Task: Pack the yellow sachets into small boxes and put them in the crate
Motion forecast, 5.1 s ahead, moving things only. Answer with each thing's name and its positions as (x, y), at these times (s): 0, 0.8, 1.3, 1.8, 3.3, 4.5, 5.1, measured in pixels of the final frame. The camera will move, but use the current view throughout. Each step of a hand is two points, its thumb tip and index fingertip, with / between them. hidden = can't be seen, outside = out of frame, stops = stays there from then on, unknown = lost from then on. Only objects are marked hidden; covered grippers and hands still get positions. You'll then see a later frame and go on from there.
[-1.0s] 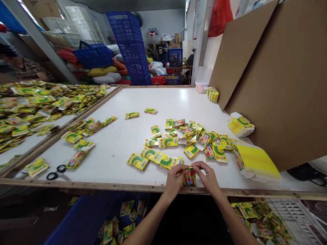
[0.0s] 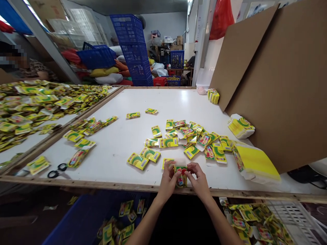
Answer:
small yellow-green box: (180, 176) (181, 177) (180, 177) (133, 190) hidden hidden hidden
small yellow-green box: (168, 164) (168, 164) (168, 164) (172, 164) (186, 174) hidden hidden
small yellow-green box: (138, 161) (138, 161) (138, 161) (138, 161) (138, 161) (138, 163) (146, 158)
left hand: (180, 172)/(177, 166) (180, 168)/(181, 167) (181, 168)/(181, 167) (134, 176)/(134, 173) (183, 167)/(182, 164) (136, 165)/(130, 160) (148, 163)/(145, 160)
right hand: (186, 171)/(187, 166) (185, 169)/(182, 166) (184, 167)/(182, 167) (173, 171)/(171, 158) (186, 166)/(183, 165) (183, 167)/(181, 167) (179, 168)/(177, 167)

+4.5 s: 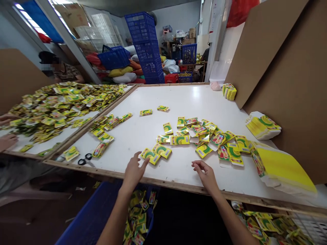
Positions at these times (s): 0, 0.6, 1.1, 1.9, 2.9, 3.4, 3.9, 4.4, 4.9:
small yellow-green box: (150, 157) (158, 153) (192, 170) (194, 174) (194, 174) (144, 183) hidden hidden hidden
small yellow-green box: (162, 151) (162, 151) (162, 151) (162, 151) (162, 151) (162, 151) (188, 158) (192, 172) (191, 173)
left hand: (149, 159)/(143, 153) (160, 158)/(157, 155) (193, 168)/(186, 157) (194, 165)/(195, 164) (194, 166)/(195, 163) (153, 161)/(154, 156) (189, 158)/(188, 155) (191, 167)/(190, 162) (190, 164)/(191, 162)
right hand: (194, 165)/(192, 164) (190, 165)/(188, 164) (197, 168)/(198, 159) (198, 166)/(196, 164) (199, 165)/(197, 165) (200, 165)/(197, 163) (200, 163)/(201, 158) (197, 164)/(195, 164) (195, 164)/(192, 163)

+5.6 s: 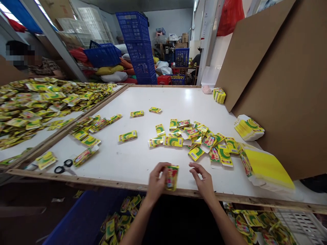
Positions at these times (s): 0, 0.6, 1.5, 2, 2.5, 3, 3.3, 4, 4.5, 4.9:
small yellow-green box: (128, 136) (130, 135) (180, 171) (188, 178) (188, 177) (187, 176) (187, 178) hidden hidden hidden
small yellow-green box: (156, 142) (156, 142) (156, 142) (156, 142) (156, 142) (156, 142) (156, 142) (159, 153) (180, 169) (184, 177)
left hand: (167, 168)/(170, 167) (131, 141)/(127, 133) (182, 170)/(177, 162) (186, 171)/(187, 165) (186, 169)/(186, 164) (187, 165)/(187, 164) (187, 170)/(189, 167) (154, 164)/(157, 153) (176, 161)/(179, 159) (183, 172)/(182, 165)
right hand: (193, 169)/(190, 164) (189, 169)/(187, 167) (178, 174)/(179, 164) (192, 171)/(190, 166) (193, 168)/(189, 164) (191, 165)/(189, 166) (191, 168)/(188, 169) (190, 168)/(187, 167) (189, 170)/(190, 163) (189, 170)/(187, 167)

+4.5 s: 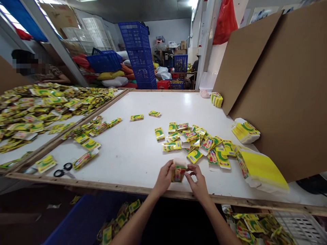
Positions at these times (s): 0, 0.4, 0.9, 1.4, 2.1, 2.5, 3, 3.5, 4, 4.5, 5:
small yellow-green box: (178, 172) (183, 180) (182, 181) (183, 179) (125, 197) hidden hidden hidden hidden hidden hidden
small yellow-green box: (195, 156) (195, 156) (195, 156) (195, 156) (194, 156) (192, 158) (189, 165) (184, 179) (179, 180) (180, 180) (153, 183)
left hand: (174, 165)/(178, 163) (181, 175)/(180, 169) (182, 174)/(184, 171) (182, 169)/(183, 169) (124, 177)/(123, 172) (174, 172)/(175, 165) (186, 163)/(187, 165) (184, 178)/(182, 165) (180, 174)/(180, 169) (180, 170)/(181, 170) (152, 177)/(154, 174)
right hand: (187, 173)/(188, 167) (187, 173)/(186, 170) (187, 172)/(184, 171) (186, 169)/(186, 168) (188, 166)/(189, 159) (184, 171)/(181, 170) (199, 167)/(200, 165) (189, 171)/(186, 170) (183, 172)/(180, 169) (183, 170)/(182, 170) (190, 172)/(186, 165)

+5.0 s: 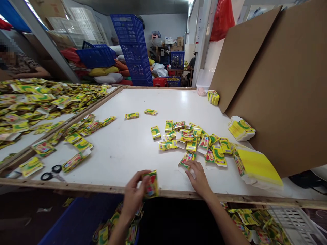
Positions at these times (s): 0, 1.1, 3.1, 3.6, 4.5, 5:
small yellow-green box: (187, 160) (188, 164) (186, 181) (107, 216) hidden hidden
small yellow-green box: (168, 145) (168, 145) (168, 145) (168, 145) (179, 169) (185, 175)
left hand: (149, 178)/(150, 174) (189, 174)/(183, 164) (186, 176)/(189, 174) (92, 185)/(91, 180) (176, 160)/(171, 153) (184, 174)/(182, 164)
right hand: (187, 171)/(184, 164) (189, 167)/(187, 169) (191, 175)/(189, 174) unknown

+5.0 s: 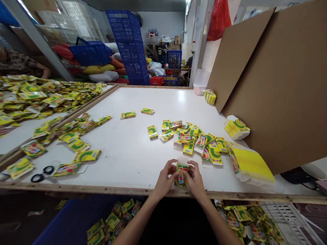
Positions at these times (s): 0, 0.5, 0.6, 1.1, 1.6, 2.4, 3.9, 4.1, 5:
small yellow-green box: (181, 174) (179, 178) (179, 179) (180, 179) (160, 177) hidden hidden hidden hidden
small yellow-green box: (189, 146) (189, 146) (189, 146) (189, 146) (188, 148) (178, 171) (178, 178) (178, 179) hidden
left hand: (180, 173)/(179, 163) (177, 170)/(177, 164) (177, 169)/(178, 169) (179, 167)/(181, 167) (158, 169)/(160, 167) (125, 189)/(123, 181) (179, 167)/(180, 167) (178, 167)/(180, 167) (138, 178)/(139, 174)
right hand: (184, 171)/(186, 164) (183, 168)/(180, 165) (183, 169)/(180, 169) (184, 166)/(183, 168) (185, 154)/(184, 149) (178, 170)/(183, 160) (182, 167)/(181, 167) (182, 167)/(181, 168) (183, 153)/(186, 148)

